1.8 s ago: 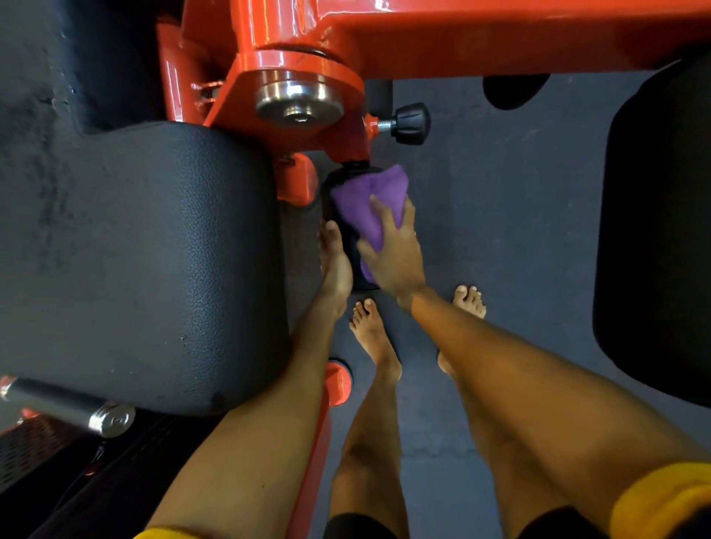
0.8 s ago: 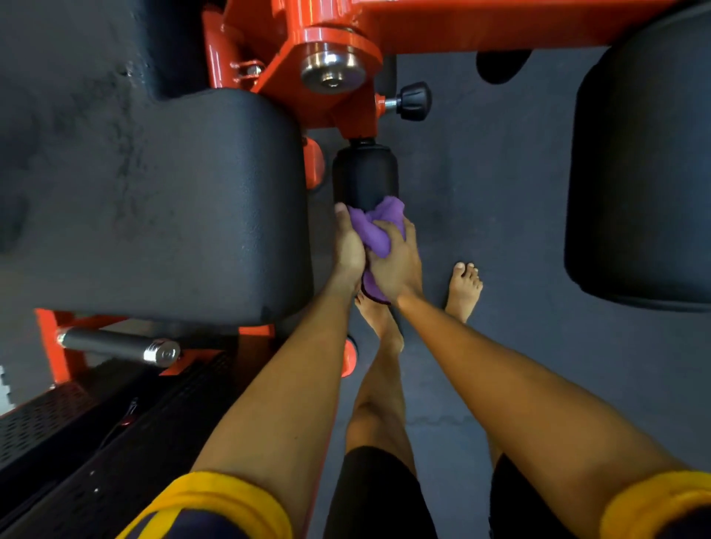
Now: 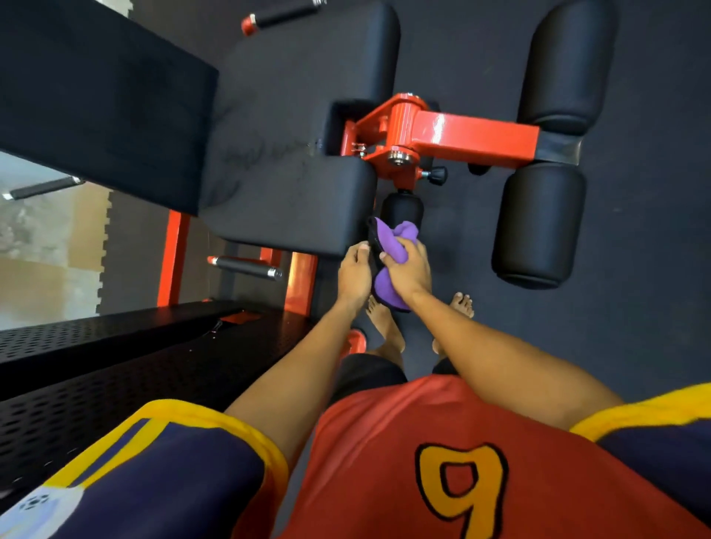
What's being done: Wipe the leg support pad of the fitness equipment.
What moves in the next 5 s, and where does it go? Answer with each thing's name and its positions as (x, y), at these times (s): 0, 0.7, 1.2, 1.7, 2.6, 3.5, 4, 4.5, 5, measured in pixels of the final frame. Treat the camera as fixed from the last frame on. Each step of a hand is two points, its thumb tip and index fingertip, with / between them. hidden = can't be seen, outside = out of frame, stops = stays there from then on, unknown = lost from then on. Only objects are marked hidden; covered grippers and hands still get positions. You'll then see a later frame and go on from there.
purple cleaning cloth: (393, 256) (351, 198) (361, 190) (365, 193) (360, 235) (337, 232) (334, 236) (339, 233) (334, 204)
left hand: (363, 248)/(371, 246) (320, 188)/(324, 161) (323, 183)/(325, 162) (323, 185)/(325, 160) (317, 189)/(322, 161) (291, 207)/(293, 185) (286, 205)/(281, 184) (275, 199)/(264, 180) (269, 198)/(262, 180)
right hand: (384, 252)/(384, 248) (332, 206)/(346, 181) (337, 199)/(347, 178) (348, 189)/(362, 172) (352, 229)/(367, 218) (326, 260)/(319, 236) (338, 261)/(324, 236) (333, 263)/(311, 241) (309, 232)/(308, 208)

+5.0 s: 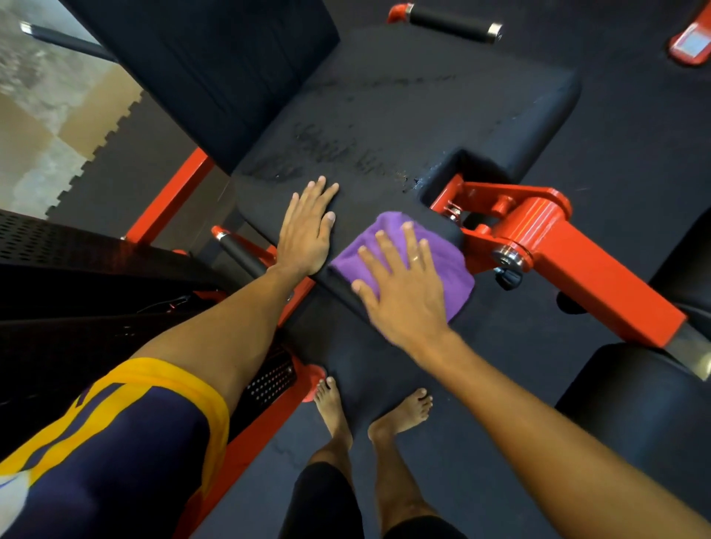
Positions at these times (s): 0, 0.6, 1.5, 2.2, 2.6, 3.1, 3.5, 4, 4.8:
purple cleaning cloth: (404, 264) (397, 252) (442, 195) (430, 212) (410, 219) (395, 224) (363, 259) (361, 263) (419, 173)
left hand: (328, 211)/(331, 185) (328, 211)/(333, 187) (384, 158)/(384, 150) (394, 156)/(385, 149) (351, 174)/(355, 148) (298, 213)/(296, 187) (296, 220)/(293, 192) (295, 219)/(293, 194) (343, 180)/(341, 150)
right hand: (358, 282)/(369, 250) (339, 275)/(344, 239) (440, 162)/(468, 175) (395, 197)/(412, 169) (377, 206)/(382, 174) (362, 224)/(355, 198) (310, 264)/(307, 238) (307, 271)/(306, 233) (391, 172)/(406, 147)

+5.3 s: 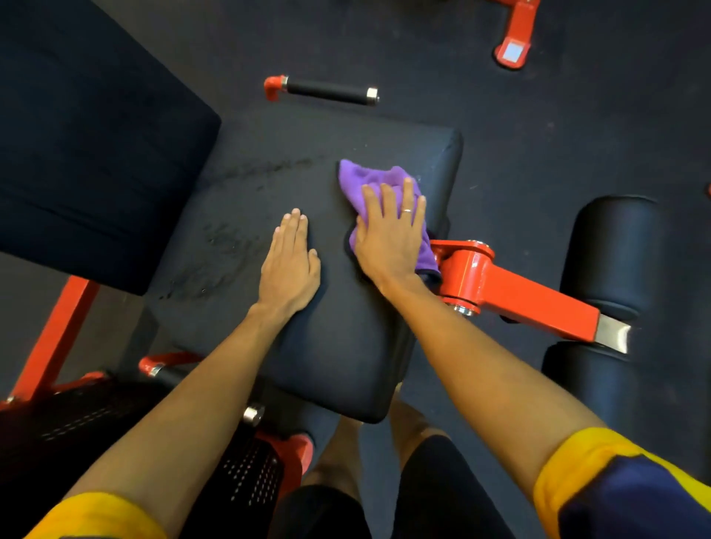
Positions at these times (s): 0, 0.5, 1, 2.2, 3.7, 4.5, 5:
purple cleaning cloth: (388, 213) (406, 208) (413, 195) (441, 181) (413, 138) (423, 140) (410, 145)
left hand: (308, 250)/(297, 215) (339, 220)/(336, 184) (363, 189)/(360, 155) (373, 174)/(373, 138) (359, 172)/(347, 144) (355, 171)/(342, 137) (362, 171)/(344, 141)
right hand: (368, 223)/(373, 195) (397, 249)/(391, 199) (394, 196)/(411, 167) (453, 150)/(466, 161) (369, 115)/(367, 109) (384, 129)/(394, 116) (366, 137)/(372, 112)

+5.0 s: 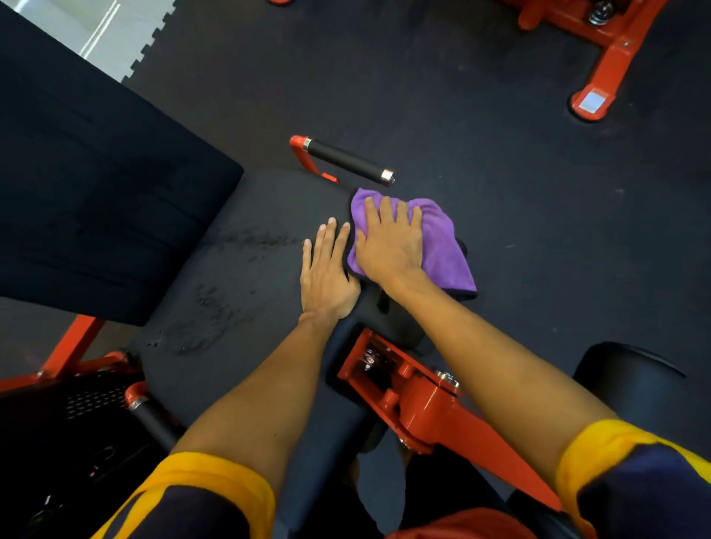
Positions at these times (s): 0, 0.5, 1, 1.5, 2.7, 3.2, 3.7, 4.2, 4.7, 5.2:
purple cleaning cloth: (409, 244) (390, 253) (377, 243) (356, 215) (342, 201) (339, 216) (332, 216) (306, 199) (299, 184) (290, 188)
left hand: (352, 264)/(342, 228) (305, 255)/(302, 235) (293, 238)/(281, 209) (286, 231)/(277, 209) (285, 237)/(274, 211) (286, 239)/(275, 213) (261, 244)/(243, 224) (240, 237)/(224, 221) (240, 234)/(220, 218) (239, 235)/(215, 221)
right hand: (362, 232)/(377, 203) (336, 246)/(332, 222) (321, 236)/(326, 203) (314, 201)/(319, 170) (317, 202)/(328, 177) (303, 229)/(297, 203) (292, 226)/(289, 203) (268, 205)/(266, 187) (265, 191)/(266, 172) (254, 196)/(255, 170)

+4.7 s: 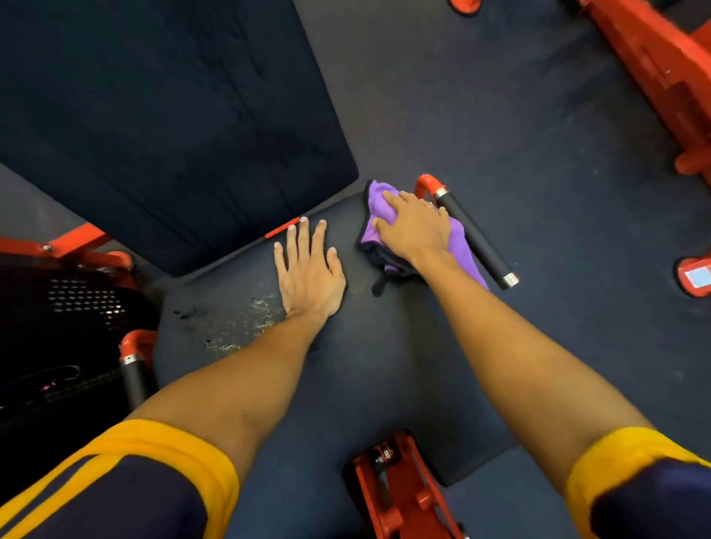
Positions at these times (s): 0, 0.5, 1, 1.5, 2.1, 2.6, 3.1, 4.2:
purple cleaning cloth: (413, 233) (403, 232) (385, 212) (395, 263) (406, 266) (406, 301) (373, 322) (354, 226)
left hand: (327, 251)/(315, 222) (326, 252)/(309, 222) (325, 252)/(308, 223) (328, 255)/(308, 225) (323, 252)/(309, 222) (314, 263)/(305, 233) (275, 286)/(263, 256) (263, 272)/(254, 244)
right hand: (377, 222)/(386, 200) (364, 221)/(376, 192) (339, 197)/(351, 196) (347, 267)/(351, 236) (369, 260)/(368, 230) (366, 302)/(362, 265) (327, 315)/(319, 277) (315, 218)/(324, 210)

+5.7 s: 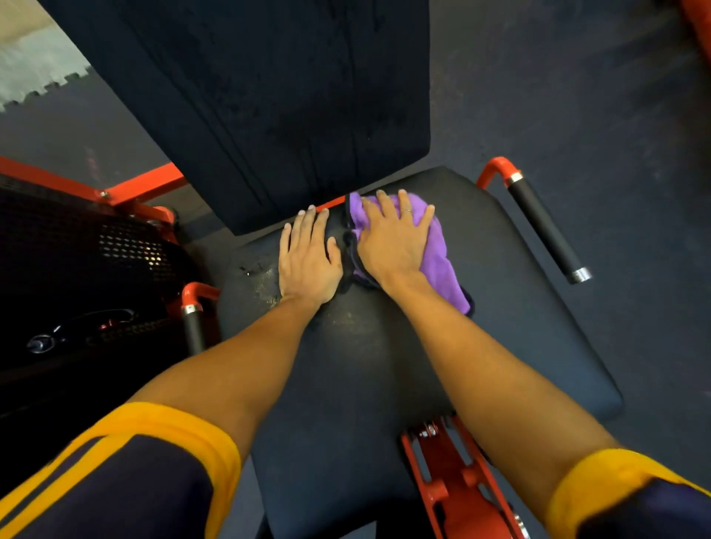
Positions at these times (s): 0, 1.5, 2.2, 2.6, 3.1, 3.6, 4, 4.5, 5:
purple cleaning cloth: (403, 247) (397, 366) (355, 333) (362, 306) (354, 303) (364, 235) (336, 235) (334, 244) (353, 306)
left hand: (327, 241)/(318, 212) (294, 329)/(282, 295) (275, 353)/(269, 322) (271, 305)/(259, 274) (270, 277)/(249, 250) (270, 278)/(251, 252) (270, 281)/(252, 253) (266, 280)/(252, 253) (262, 279)/(253, 253)
right hand: (360, 229)/(369, 202) (352, 366)/(362, 323) (317, 319)/(320, 300) (329, 292)/(328, 270) (311, 299)/(311, 274) (331, 228)/(336, 209) (295, 221)/(309, 210) (284, 221)/(299, 223) (309, 298)/(312, 288)

